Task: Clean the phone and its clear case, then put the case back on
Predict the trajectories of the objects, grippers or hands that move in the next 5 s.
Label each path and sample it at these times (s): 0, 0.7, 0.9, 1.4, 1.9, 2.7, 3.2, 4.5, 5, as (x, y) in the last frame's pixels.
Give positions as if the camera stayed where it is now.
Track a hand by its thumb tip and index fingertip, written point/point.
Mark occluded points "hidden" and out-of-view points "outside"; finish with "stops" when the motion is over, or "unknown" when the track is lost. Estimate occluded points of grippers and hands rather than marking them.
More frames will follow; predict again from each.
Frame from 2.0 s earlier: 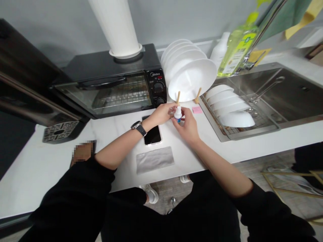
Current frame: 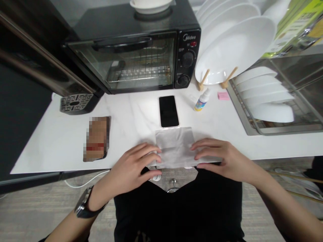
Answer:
small white spray bottle: (202, 101) (202, 101) (203, 100) (205, 144) hidden hidden hidden (209, 95) (209, 95)
left hand: (161, 169)/(161, 163) (168, 158)/(174, 139) (172, 161)/(178, 143) (166, 158)/(171, 141) (168, 161)/(167, 132) (168, 161)/(167, 131) (168, 161)/(167, 131) (161, 141)/(161, 126) (171, 119)/(162, 106)
right hand: (195, 163)/(193, 161) (202, 108)/(217, 86) (199, 99)/(201, 93) (201, 130)/(194, 134) (184, 147)/(171, 137) (186, 141)/(175, 135) (188, 139)/(177, 135) (199, 122)/(196, 122) (180, 110)/(174, 109)

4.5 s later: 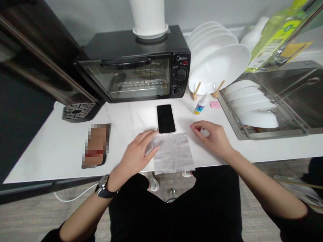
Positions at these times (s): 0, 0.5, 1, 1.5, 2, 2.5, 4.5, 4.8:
black smartphone: (166, 119) (164, 115) (165, 113) (166, 116) (167, 117) (169, 121) (145, 96) (157, 111)
clear phone case: (166, 120) (164, 115) (166, 114) (166, 116) (167, 117) (169, 120) (175, 114) (178, 113)
left hand: (159, 146)/(158, 132) (168, 125)/(160, 113) (166, 123)/(164, 107) (164, 125)/(167, 108) (166, 126)/(169, 108) (167, 127)/(171, 109) (158, 111)/(148, 81) (163, 119)/(161, 105)
right hand: (193, 128)/(191, 128) (176, 117)/(170, 116) (175, 120)/(168, 112) (175, 125)/(167, 118) (184, 110)/(172, 115) (180, 108)/(182, 121) (187, 105)/(187, 97) (192, 105)/(190, 97)

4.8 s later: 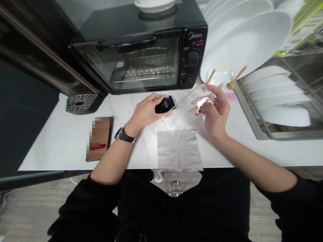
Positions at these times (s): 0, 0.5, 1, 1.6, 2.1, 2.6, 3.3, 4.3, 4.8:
gray cleaning cloth: (179, 150) (179, 150) (179, 150) (211, 122) (176, 108) (165, 126) (183, 111) (171, 131) (187, 115)
clear phone case: (187, 108) (179, 112) (172, 108) (174, 116) (173, 117) (174, 117) (175, 117) (172, 114) (177, 119)
left hand: (169, 114)/(167, 98) (173, 117)/(173, 103) (160, 93)/(179, 92) (168, 101)/(181, 97) (168, 101)/(181, 100) unknown
right hand: (204, 99)/(202, 88) (191, 103)/(189, 92) (182, 106)/(182, 84) (204, 113)/(208, 118) (178, 108)/(171, 104) (164, 130)/(163, 134) (187, 115)/(181, 116) (174, 137)/(172, 138) (192, 109)/(188, 113)

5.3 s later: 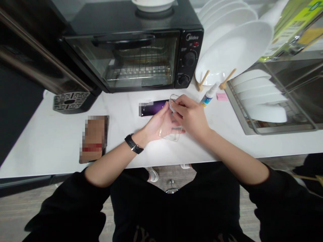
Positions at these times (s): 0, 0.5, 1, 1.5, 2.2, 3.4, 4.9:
gray cleaning cloth: (175, 110) (165, 133) (178, 127) (177, 102) (165, 134) (166, 118) (167, 116)
left hand: (168, 102)/(184, 103) (167, 98)/(179, 96) (167, 101)/(180, 98) (169, 102)/(184, 103) (167, 99)/(178, 98) (166, 103)/(179, 99) (168, 103)/(181, 101)
right hand: (173, 108)/(169, 109) (167, 137)/(164, 139) (184, 124)/(180, 125) (184, 105)/(177, 104) (168, 138)/(166, 139) (167, 121)/(165, 122) (168, 119)/(168, 122)

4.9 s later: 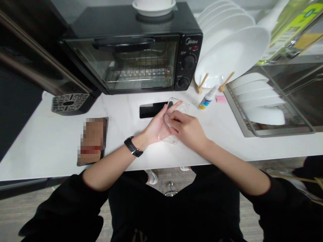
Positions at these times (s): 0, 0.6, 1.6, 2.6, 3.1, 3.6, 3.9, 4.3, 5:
gray cleaning cloth: (167, 118) (172, 134) (162, 133) (184, 117) (168, 118) (169, 139) (175, 131) (179, 111) (161, 133)
right hand: (168, 121)/(167, 124) (178, 137)/(174, 137) (165, 135)/(161, 135) (187, 108)/(181, 108) (170, 112)/(166, 111) (175, 138)/(169, 140) (183, 128)/(179, 130) (188, 106)/(182, 106) (165, 125)/(161, 125)

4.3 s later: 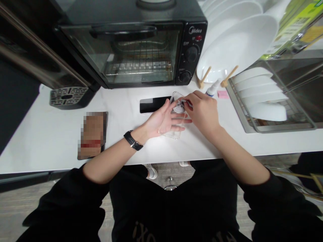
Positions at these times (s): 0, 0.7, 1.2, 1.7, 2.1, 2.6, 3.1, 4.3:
gray cleaning cloth: (180, 106) (161, 128) (168, 135) (179, 107) (172, 111) (162, 133) (164, 134) (205, 125)
left hand: (169, 96)/(183, 99) (168, 99)/(182, 97) (166, 96)/(180, 95) (168, 98)/(184, 104) (170, 101)/(184, 108) (168, 98)/(182, 99) (170, 98)/(184, 98) (184, 101)/(187, 110)
right hand: (189, 101)/(183, 101) (166, 120)/(162, 120) (179, 128)/(174, 130) (187, 100)/(183, 101) (177, 102)/(172, 102) (167, 128)/(165, 130) (174, 135)/(170, 136) (202, 121)/(207, 113)

